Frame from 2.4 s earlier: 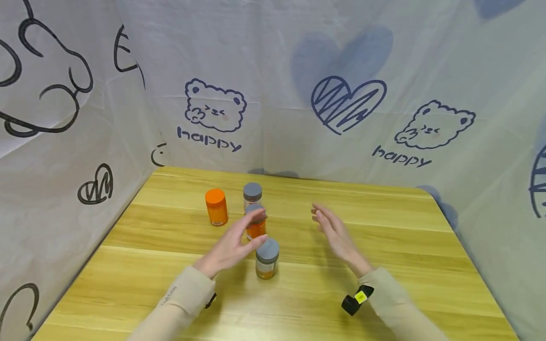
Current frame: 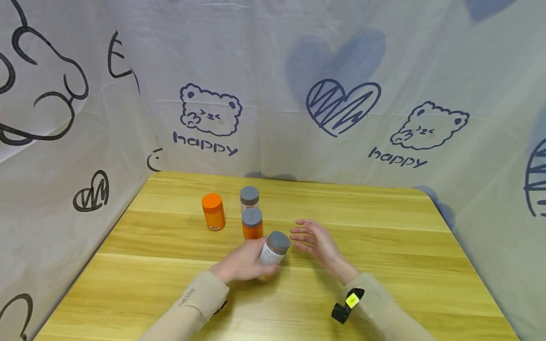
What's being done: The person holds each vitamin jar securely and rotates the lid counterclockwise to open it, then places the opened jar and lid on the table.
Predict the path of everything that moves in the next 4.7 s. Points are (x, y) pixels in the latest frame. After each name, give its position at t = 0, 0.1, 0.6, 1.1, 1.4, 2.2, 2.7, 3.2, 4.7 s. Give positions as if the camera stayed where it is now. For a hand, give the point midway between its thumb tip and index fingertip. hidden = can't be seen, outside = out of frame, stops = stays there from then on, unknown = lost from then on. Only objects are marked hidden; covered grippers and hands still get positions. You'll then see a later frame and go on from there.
white-labeled vitamin jar: (270, 255) (271, 253) (279, 244) (289, 243) (296, 244) (301, 244) (303, 241) (303, 239) (305, 244)
gray jar lid: (278, 242) (280, 240) (291, 235) (299, 234) hidden hidden hidden hidden (313, 239)
left hand: (276, 254) (277, 253) (282, 246) (288, 242) (293, 242) (295, 242) (296, 238) (297, 239) (300, 241)

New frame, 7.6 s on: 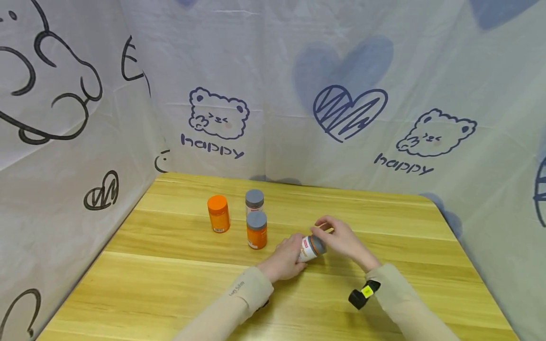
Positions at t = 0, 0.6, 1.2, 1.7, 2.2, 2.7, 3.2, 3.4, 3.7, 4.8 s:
right hand: (309, 224) (307, 233) (307, 235) (307, 237) (307, 240) (307, 242) (306, 243) (305, 241) (305, 239) (311, 229)

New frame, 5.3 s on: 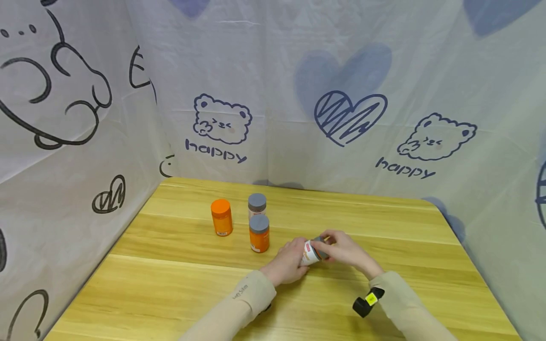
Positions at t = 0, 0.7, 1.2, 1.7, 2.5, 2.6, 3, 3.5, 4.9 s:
right hand: (310, 239) (309, 242) (310, 244) (310, 246) (309, 236) (310, 233) (317, 222) (312, 233) (307, 241)

